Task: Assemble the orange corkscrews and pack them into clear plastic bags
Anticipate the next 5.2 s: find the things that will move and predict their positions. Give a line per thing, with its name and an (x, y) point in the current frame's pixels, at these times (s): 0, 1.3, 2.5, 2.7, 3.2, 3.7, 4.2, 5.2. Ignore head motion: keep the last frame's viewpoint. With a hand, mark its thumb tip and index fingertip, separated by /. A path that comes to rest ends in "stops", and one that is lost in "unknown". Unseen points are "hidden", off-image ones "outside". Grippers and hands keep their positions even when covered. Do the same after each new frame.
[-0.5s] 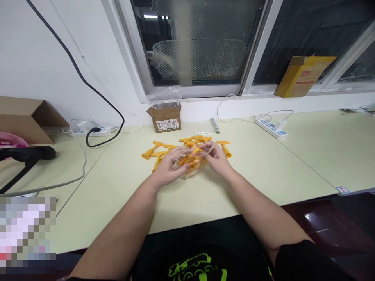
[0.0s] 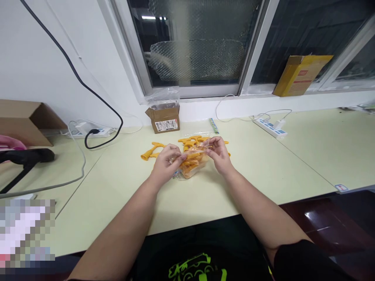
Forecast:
clear plastic bag full of orange corkscrews: (191, 162) (190, 164) (190, 166) (188, 166) (187, 168) (190, 169) (182, 189) (273, 144)
left hand: (185, 157)/(185, 159) (183, 153)/(175, 144) (187, 155)/(188, 151) (181, 149)/(185, 151) (177, 147)/(182, 150) (186, 153)/(188, 155) (189, 161)/(190, 166) (165, 153)/(167, 152)
right hand: (206, 150)/(209, 143) (195, 156)/(197, 151) (201, 154)/(205, 151) (204, 148)/(206, 151) (209, 150)/(209, 148) (203, 152)/(206, 155) (205, 159)/(197, 157) (279, 144)/(287, 145)

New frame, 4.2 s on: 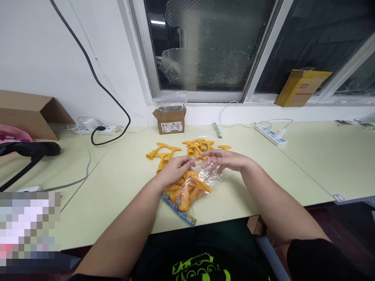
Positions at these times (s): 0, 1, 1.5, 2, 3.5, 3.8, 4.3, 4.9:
clear plastic bag full of orange corkscrews: (187, 190) (274, 151) stops
left hand: (195, 162)/(195, 168) (170, 154)/(172, 153) (166, 155)/(169, 154) (170, 158)/(174, 153) (175, 156)/(170, 152) (168, 152)/(165, 152) (165, 147)/(161, 141) (177, 148)/(170, 146)
right hand: (211, 161)/(202, 159) (280, 152)/(287, 153) (235, 147)/(232, 144) unknown

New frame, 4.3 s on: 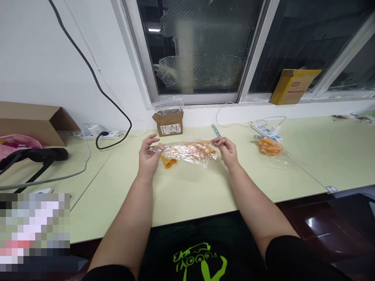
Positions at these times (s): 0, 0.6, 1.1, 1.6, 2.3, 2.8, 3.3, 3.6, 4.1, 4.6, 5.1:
clear plastic bag with blue header: (189, 153) (185, 153) (183, 149) (190, 152) (188, 151) (181, 150) (185, 159) (180, 157) (179, 154) (178, 153) (181, 152)
orange T-shaped corkscrew: (223, 152) (223, 152) (223, 152) (223, 152) (223, 152) (222, 148) (227, 143) (225, 142) (199, 156) (193, 153) hidden
left hand: (164, 147)/(160, 142) (175, 148)/(169, 146) (191, 163)/(188, 151) (184, 153)/(183, 143) (168, 145)/(175, 146) (156, 144)/(162, 144) (185, 160)/(184, 153) (197, 173)/(200, 163) (182, 154)/(183, 155) (185, 153)/(186, 153) (194, 158)/(197, 156)
right hand: (218, 144)/(217, 147) (202, 159)/(198, 149) (206, 147)/(196, 146) (202, 146)/(194, 146) (213, 139)/(199, 140) (220, 150)/(224, 146) (225, 143)/(232, 136) (225, 139)/(232, 136) (212, 151)/(205, 148) (197, 154)/(197, 151) (188, 160)/(188, 158)

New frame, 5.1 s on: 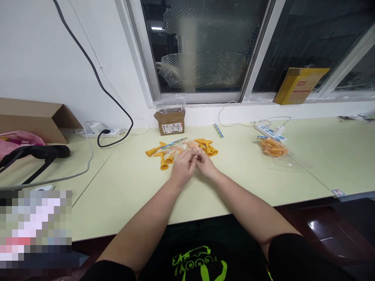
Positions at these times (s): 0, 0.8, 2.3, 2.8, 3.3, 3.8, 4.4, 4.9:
orange T-shaped corkscrew: hidden hidden (213, 148) (218, 144) (220, 135) (207, 175) (205, 155) (198, 160)
left hand: (196, 158)/(198, 156) (198, 161)/(200, 161) (193, 158)/(191, 160) (193, 157)/(191, 159) (192, 157)/(190, 159) (191, 156)/(189, 158) (186, 155)/(184, 154) (186, 158)/(187, 156)
right hand: (189, 159)/(189, 157) (188, 160)/(186, 157) (215, 155)/(214, 151) (216, 141)/(217, 140) (214, 144)/(218, 132) (213, 174)/(207, 172) (214, 155)/(213, 152) (207, 164)/(205, 161)

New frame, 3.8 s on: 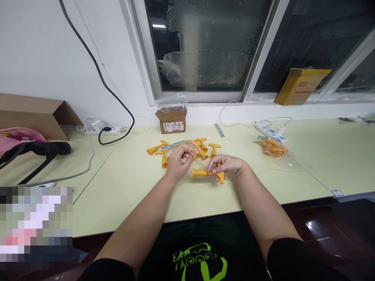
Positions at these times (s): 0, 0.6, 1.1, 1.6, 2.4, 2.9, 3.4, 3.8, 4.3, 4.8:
orange T-shaped corkscrew: (209, 173) (206, 154) (200, 159) (193, 156) hidden hidden hidden hidden hidden hidden
orange T-shaped corkscrew: (214, 150) (214, 150) (214, 150) (214, 150) (214, 150) (215, 150) (218, 155) (221, 153) (191, 155) (188, 155)
left hand: (192, 155)/(190, 156) (188, 153)/(186, 152) (188, 156)/(189, 155) (190, 158)/(193, 156) (184, 157)/(189, 161) (182, 159)/(192, 161) (180, 163)/(194, 151) (183, 159)/(194, 153) (181, 155)/(189, 147) (180, 155)/(186, 143)
right hand: (214, 172)/(209, 171) (216, 154)/(214, 151) (209, 163)/(206, 160) (193, 154)/(194, 151) (186, 171)/(181, 165) (215, 146)/(216, 144) (214, 152)/(216, 152) (217, 149)/(214, 142) (195, 161)/(200, 151) (193, 160)/(196, 158)

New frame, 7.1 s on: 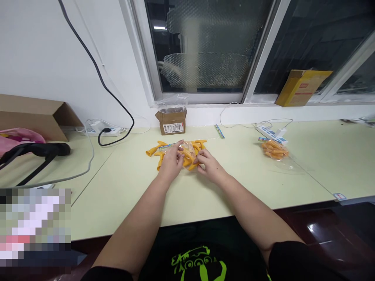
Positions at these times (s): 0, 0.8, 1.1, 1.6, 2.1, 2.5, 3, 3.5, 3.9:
clear plastic bag with blue header: (180, 153) (178, 152) (178, 152) (177, 153) (180, 160) (179, 161) (177, 160) stops
orange T-shaped corkscrew: hidden hidden hidden hidden (203, 148) (206, 152) (211, 158) (201, 163) (195, 161)
left hand: (183, 155)/(184, 142) (187, 154)/(189, 154) (189, 158)/(192, 154) (191, 160)/(197, 159) (187, 158)/(190, 157) (184, 156)/(189, 156) (191, 163)/(193, 154) (185, 164)/(190, 154) (188, 162)/(193, 158)
right hand: (200, 166)/(195, 165) (191, 169)/(189, 157) (192, 166)/(190, 157) (189, 169)/(183, 166) (197, 162)/(195, 164) (205, 158)/(207, 157) (207, 153)/(208, 150) (209, 172)/(201, 167) (196, 165)/(196, 159)

